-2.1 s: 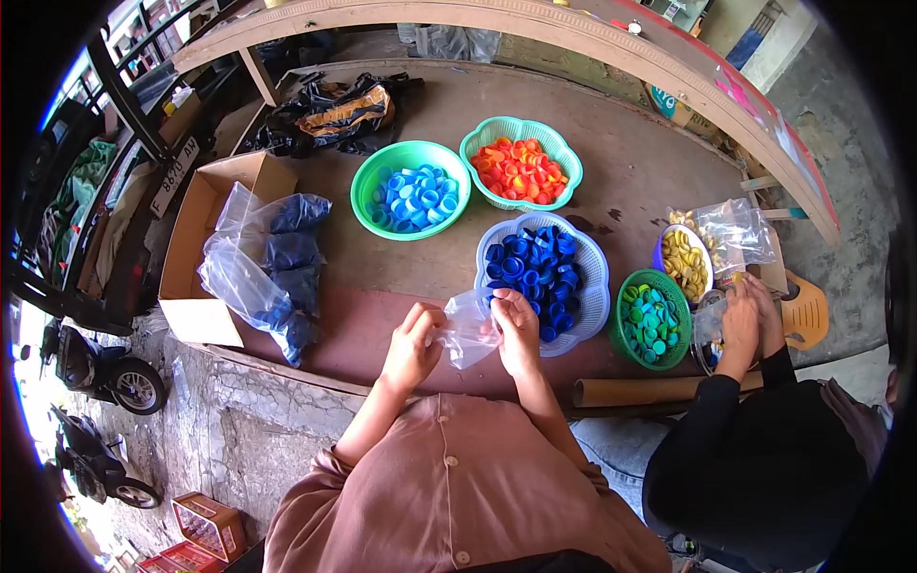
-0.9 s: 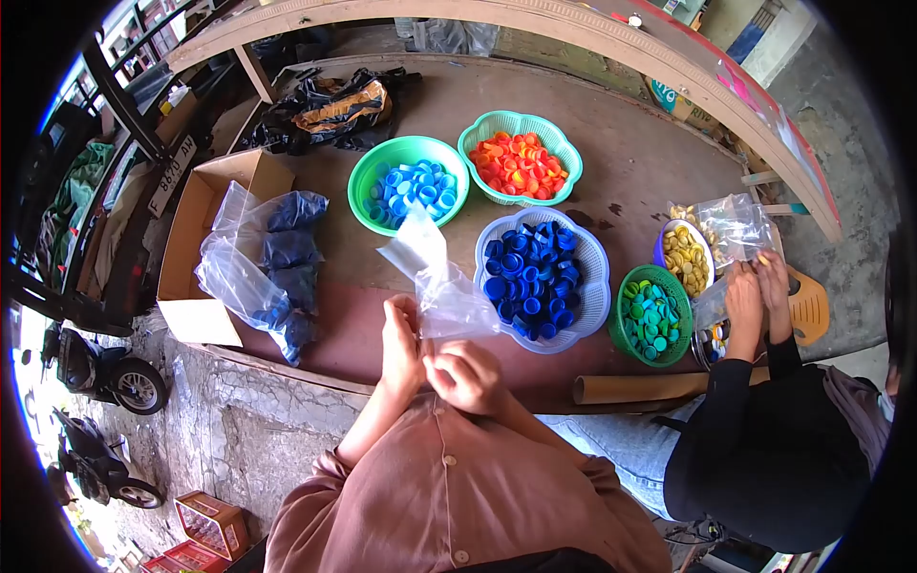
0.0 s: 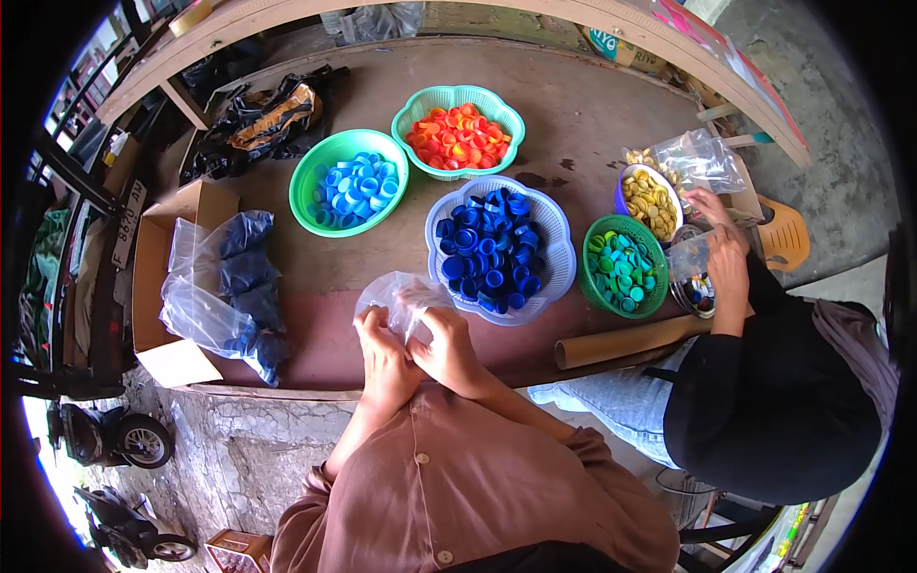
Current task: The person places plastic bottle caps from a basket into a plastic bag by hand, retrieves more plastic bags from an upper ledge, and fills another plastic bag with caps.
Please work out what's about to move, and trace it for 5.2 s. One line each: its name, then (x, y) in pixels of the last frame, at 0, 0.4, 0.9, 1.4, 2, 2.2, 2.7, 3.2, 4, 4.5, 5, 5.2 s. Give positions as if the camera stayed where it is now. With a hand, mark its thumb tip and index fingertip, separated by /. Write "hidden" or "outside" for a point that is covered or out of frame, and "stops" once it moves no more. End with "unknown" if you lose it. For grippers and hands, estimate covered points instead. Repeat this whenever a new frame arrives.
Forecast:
clear plastic bag: (403, 305) (409, 347) (419, 343) (420, 343) (410, 364) (408, 385) (401, 387) (386, 342) (377, 349) (397, 345) (422, 329) (424, 338)
blue bottle cap: hidden hidden hidden hidden hidden hidden hidden hidden hidden (571, 251) (456, 322) (409, 341)
left hand: (416, 338)/(384, 309) (421, 383)/(412, 301) (433, 365)/(427, 301) (428, 367)/(423, 299) (425, 388)/(424, 336) (414, 413)/(428, 343) (410, 412)/(412, 355) (397, 367)/(371, 307) (390, 374)/(354, 309) (409, 371)/(382, 303) (431, 355)/(410, 285) (435, 363)/(412, 294)
right hand: (411, 330)/(406, 301) (412, 374)/(398, 362) (414, 356)/(416, 332) (417, 351)/(414, 323) (407, 375)/(408, 361) (414, 403)/(410, 391) (406, 401)/(406, 378) (477, 363)/(481, 343) (541, 265)/(539, 261) (584, 261)/(583, 275) (476, 331)/(476, 324) (450, 344)/(444, 315)

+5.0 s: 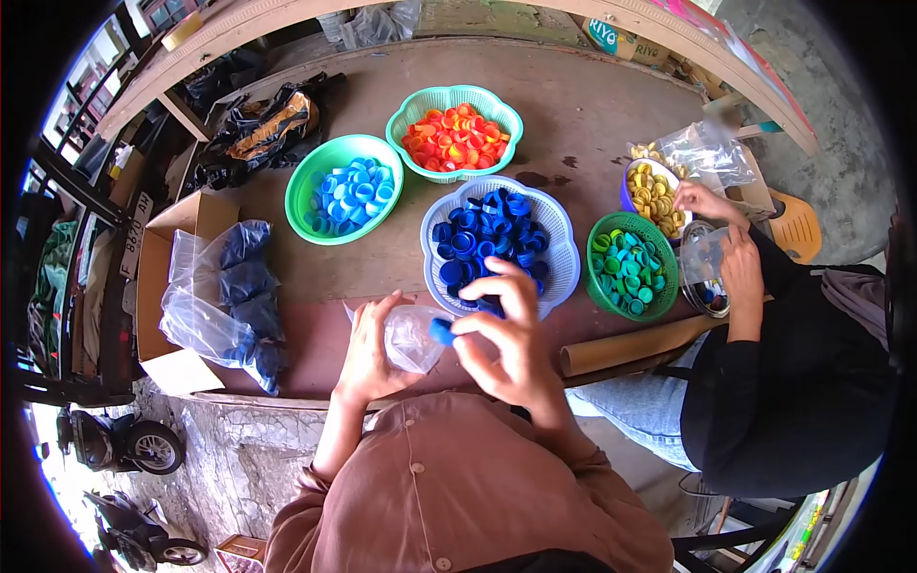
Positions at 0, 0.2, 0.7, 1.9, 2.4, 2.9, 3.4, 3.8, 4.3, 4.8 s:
clear plastic bag: (413, 338) (415, 347) (407, 345) (412, 349) (421, 339) (425, 351) (404, 346) (414, 350) (423, 351) (425, 353)
blue bottle cap: (441, 331) (399, 350) (397, 355) (399, 362) (400, 344) (416, 342) hidden hidden hidden hidden
blue bottle cap: hidden hidden hidden (532, 273) (515, 280) (450, 359) (408, 346) (406, 353) stops
blue bottle cap: hidden hidden hidden hidden hidden hidden hidden hidden (546, 272) (516, 278)
left hand: (423, 364)/(398, 292) (429, 373)/(400, 302) (420, 373)/(382, 303) (424, 375)/(388, 307) (426, 368)/(401, 294) (447, 379)/(405, 311) (423, 370)/(366, 300) (427, 377)/(384, 310) (432, 376)/(396, 308) (435, 379)/(401, 311)
right hand: (463, 341)/(463, 334) (439, 354)/(431, 324) (548, 244)/(547, 234) (528, 280)/(543, 269) (508, 299)/(534, 285) (438, 383)/(444, 359) (558, 261)/(554, 251) (550, 261)/(548, 264) (543, 270)/(540, 256) (519, 280)/(521, 267)

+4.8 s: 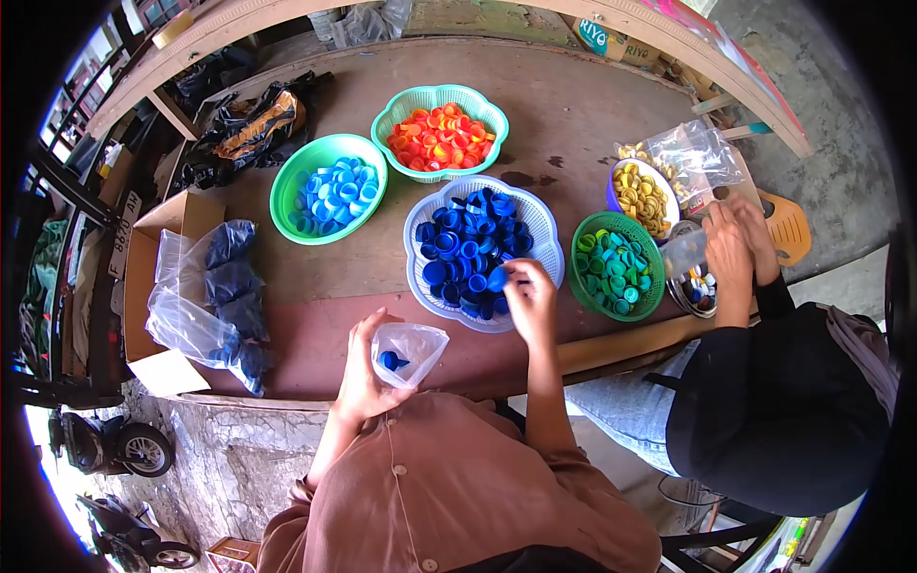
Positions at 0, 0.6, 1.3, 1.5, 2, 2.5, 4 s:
blue bottle cap: (499, 278) (395, 357) hidden hidden hidden hidden hidden
blue bottle cap: hidden hidden hidden (532, 244) (514, 243) (429, 315) hidden
left hand: (417, 380)/(382, 312) (419, 375)/(378, 306) (410, 372)/(370, 307) (403, 371)/(358, 309) (415, 380)/(379, 311) unknown
right hand: (502, 280)/(503, 267) (416, 335)/(414, 301) (529, 242)/(525, 243) (532, 249)/(529, 242) (534, 251)/(519, 248) (444, 327)/(443, 311) (462, 256)/(473, 221)

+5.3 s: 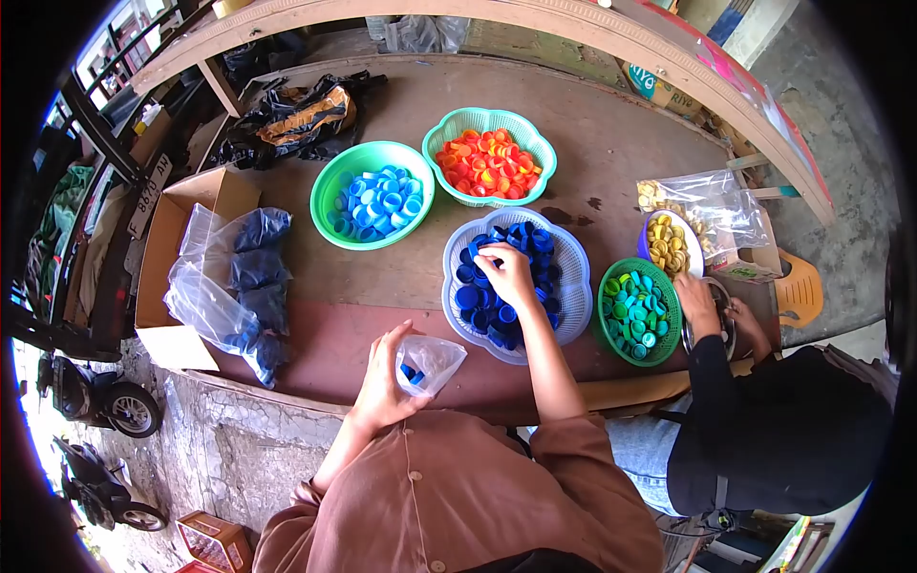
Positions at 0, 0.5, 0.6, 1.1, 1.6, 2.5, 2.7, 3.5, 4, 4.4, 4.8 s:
blue bottle cap: hidden (493, 275) (501, 294) hidden hidden hidden hidden hidden hidden hidden hidden
blue bottle cap: hidden hidden hidden hidden hidden hidden hidden (489, 255) (515, 274) (445, 354) hidden
right hand: (475, 260)/(477, 255) (508, 284)/(494, 273) (509, 293)/(491, 288) (445, 373)/(441, 356) (466, 269)/(466, 264) (480, 337)/(496, 332) (454, 347)/(453, 339) (478, 258)/(484, 244) (506, 288)/(521, 259) (450, 368)/(450, 339) (524, 284)/(529, 270)

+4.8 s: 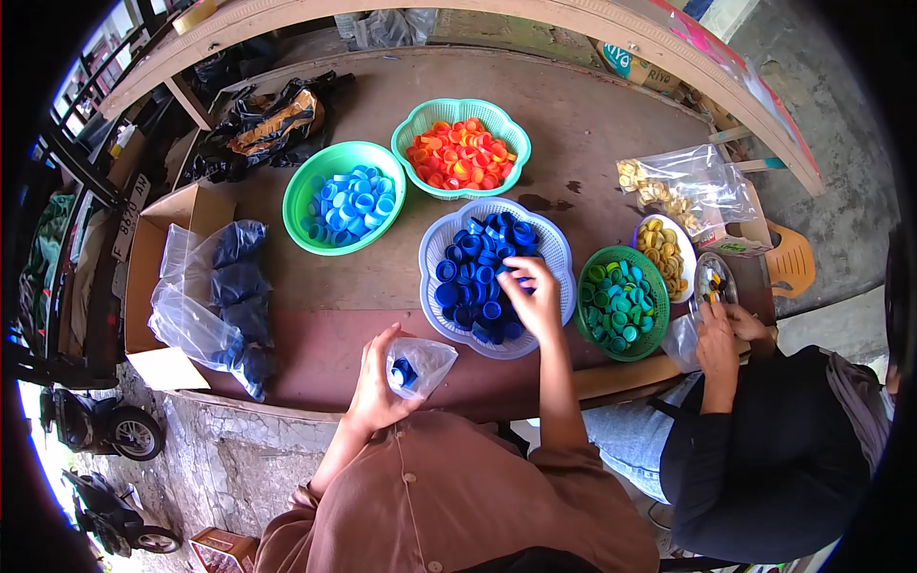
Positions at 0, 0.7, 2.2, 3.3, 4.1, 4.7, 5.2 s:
blue bottle cap: hidden (528, 267) (409, 374) hidden hidden hidden hidden
blue bottle cap: hidden hidden hidden (532, 274) (422, 383) hidden hidden
right hand: (503, 277)/(507, 262) (524, 274)/(530, 254) (422, 393)/(423, 359) (523, 282)/(540, 262) (436, 397)/(430, 373) (547, 266)/(547, 257) (523, 286)/(531, 279)

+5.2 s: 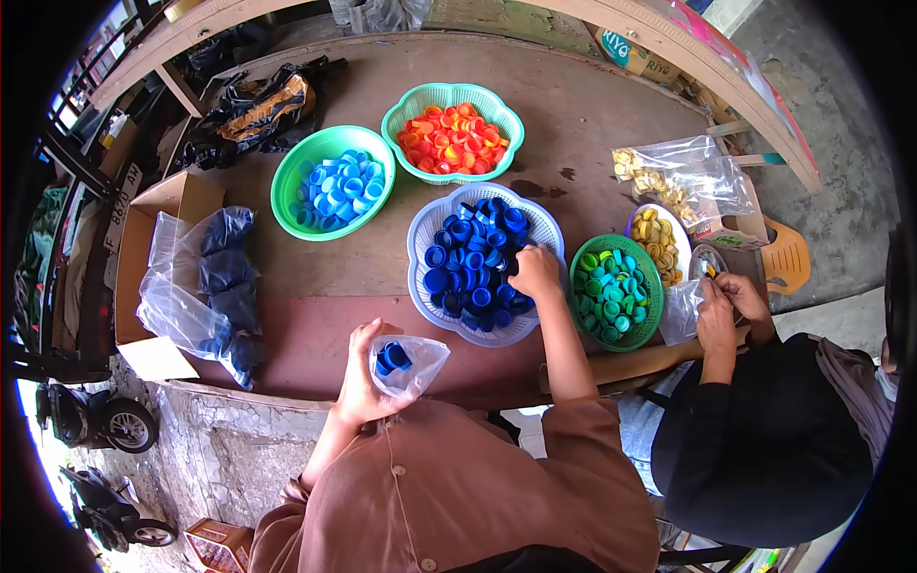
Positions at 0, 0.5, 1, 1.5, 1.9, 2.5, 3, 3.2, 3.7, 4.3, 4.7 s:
blue bottle cap: hidden (520, 251) (507, 283) hidden hidden hidden hidden hidden hidden hidden hidden
blue bottle cap: hidden hidden hidden hidden (527, 263) (555, 324) (564, 315) (571, 315) (595, 324) (510, 333) hidden
right hand: (514, 273)/(522, 266) (517, 263)/(516, 258) (507, 298)/(512, 283) (516, 249)/(524, 247) (525, 272)/(530, 250) (538, 344)/(555, 315) (541, 341)/(561, 314) (555, 343)/(571, 312) (583, 343)/(604, 321) (512, 350)/(539, 309) (495, 310)/(500, 291)

